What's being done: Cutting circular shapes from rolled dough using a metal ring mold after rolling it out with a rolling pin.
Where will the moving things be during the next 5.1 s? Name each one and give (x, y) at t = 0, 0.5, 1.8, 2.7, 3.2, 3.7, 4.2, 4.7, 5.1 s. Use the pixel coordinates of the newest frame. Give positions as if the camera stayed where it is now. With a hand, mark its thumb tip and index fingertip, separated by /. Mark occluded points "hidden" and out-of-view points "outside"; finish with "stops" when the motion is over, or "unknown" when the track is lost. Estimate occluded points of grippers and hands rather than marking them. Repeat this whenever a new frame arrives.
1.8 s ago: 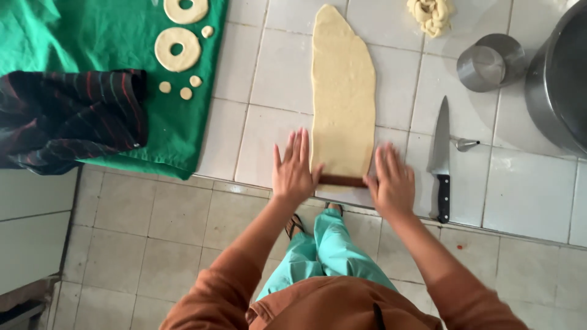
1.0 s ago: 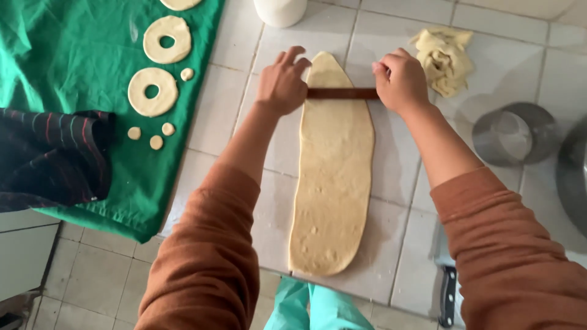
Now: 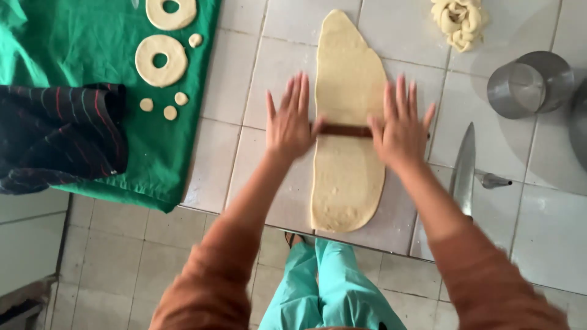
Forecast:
wooden rolling pin: (353, 131) (346, 178) (361, 58) (350, 113) (343, 144) (342, 168) (338, 200) (338, 250) (501, 277)
left hand: (326, 118)/(304, 76) (318, 142)/(309, 111) (317, 27)/(317, 14) (312, 76)/(311, 49) (310, 141)/(297, 108) (310, 145)/(297, 114) (301, 176)/(292, 146) (301, 269)/(290, 233) (347, 252)/(332, 208)
right hand: (375, 119)/(390, 87) (384, 156)/(399, 133) (395, 25)/(400, 25) (386, 69)/(396, 47) (374, 144)/(389, 112) (378, 148)/(391, 125) (382, 189)/(394, 166) (383, 262)/(378, 251) (502, 313)/(517, 318)

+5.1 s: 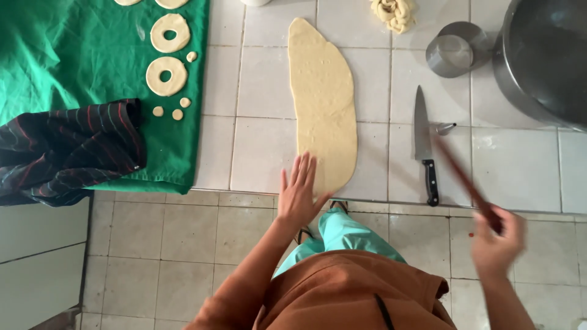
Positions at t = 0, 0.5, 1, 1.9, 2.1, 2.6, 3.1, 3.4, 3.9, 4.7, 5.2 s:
wooden rolling pin: (466, 182) (507, 183) (465, 141) stops
metal ring mold: (449, 56) (449, 56) (449, 56) (299, 68) (299, 69) (295, 72) (290, 68) (290, 67) (291, 69) (304, 67) (311, 76)
left hand: (330, 190)/(309, 155) (350, 93)/(328, 61) (344, 162)/(327, 124) (270, 134)/(266, 121) (267, 139)/(265, 128) (267, 131)/(264, 120) (257, 37)/(263, 26) (262, 37)/(267, 27) (267, 43)/(267, 26) (297, 49)/(288, 29) (257, 148)/(267, 147)
right hand: (476, 213)/(488, 213) (522, 219)/(534, 218) (419, 103)/(427, 56) (298, 97)/(299, 32) (297, 98)/(302, 36) (320, 101)/(340, 39) (288, 93)/(294, 33) (287, 91)/(292, 37) (291, 85)/(302, 18) (296, 99)/(295, 44) (312, 105)/(283, 83)

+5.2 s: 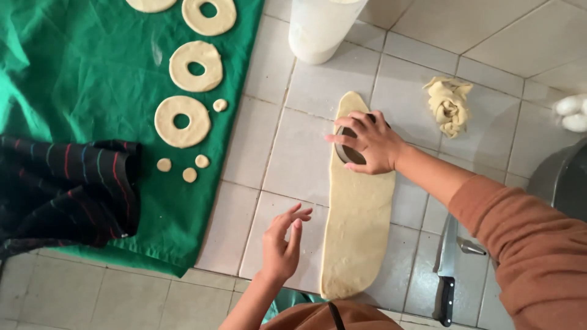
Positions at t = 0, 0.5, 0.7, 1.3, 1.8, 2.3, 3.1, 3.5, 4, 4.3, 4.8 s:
metal ring mold: (360, 139) (374, 143) (374, 141) (367, 139) (369, 132) (363, 191) (353, 188) (351, 189) (344, 182) hidden hidden
left hand: (300, 218)/(308, 216) (299, 228)/(306, 225) (297, 229)/(305, 225) (308, 233)/(314, 229) (312, 234)/(317, 230) (314, 231)/(317, 229) (326, 235)/(329, 231) (317, 210)/(317, 194) (351, 166)/(347, 135) (370, 187)/(349, 139) (364, 180)/(344, 138)
right hand: (350, 168)/(329, 139) (398, 166)/(352, 129) (403, 159)/(354, 132) (379, 166)/(360, 115) (379, 162)/(374, 102) (371, 222)/(374, 164) (355, 218)/(361, 161) (368, 231)/(390, 159) (321, 209)/(352, 144) (322, 202)/(349, 146) (326, 208)/(350, 150)

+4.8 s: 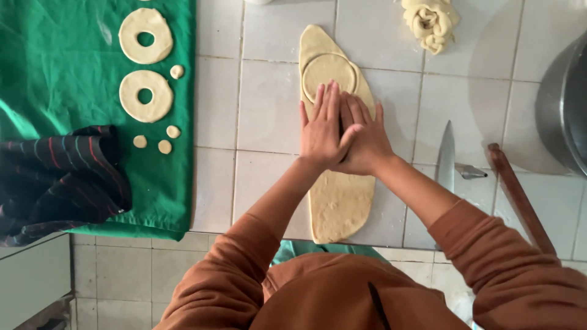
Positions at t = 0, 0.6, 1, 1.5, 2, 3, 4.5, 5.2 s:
metal ring mold: hidden hidden (335, 135) (339, 191) (336, 197) hidden hidden (411, 157)
left hand: (362, 128)/(333, 87) (370, 135)/(343, 82) (344, 123)/(309, 89) (279, 195)/(276, 185) (301, 195)/(301, 185) (352, 192)/(327, 157) (357, 196)/(318, 160) (287, 185)/(282, 177)
right hand: (325, 166)/(341, 99) (323, 151)/(348, 93) (332, 159)/(337, 98) (337, 221)/(348, 158) (333, 226)/(344, 169) (321, 221)/(335, 168) (321, 217)/(328, 165) (402, 188)/(430, 134)

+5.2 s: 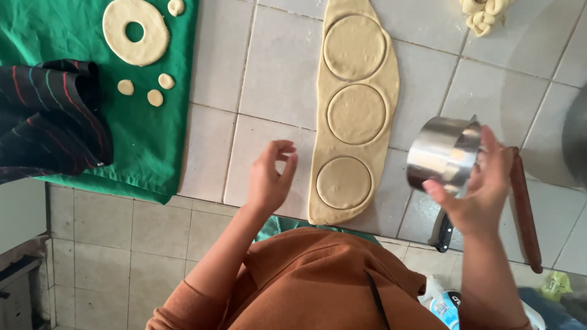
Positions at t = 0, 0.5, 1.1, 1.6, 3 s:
metal ring mold: (444, 156) (430, 147) (352, 174) (353, 172) (440, 138)
left hand: (294, 155)/(289, 145) (314, 162)/(309, 153) (324, 154)/(312, 149) (324, 155)/(312, 150) (336, 152)/(324, 149)
right hand: (426, 188)/(474, 135) (410, 172)/(463, 121) (339, 203)/(366, 141) (341, 201)/(365, 138) (438, 162)/(470, 117)

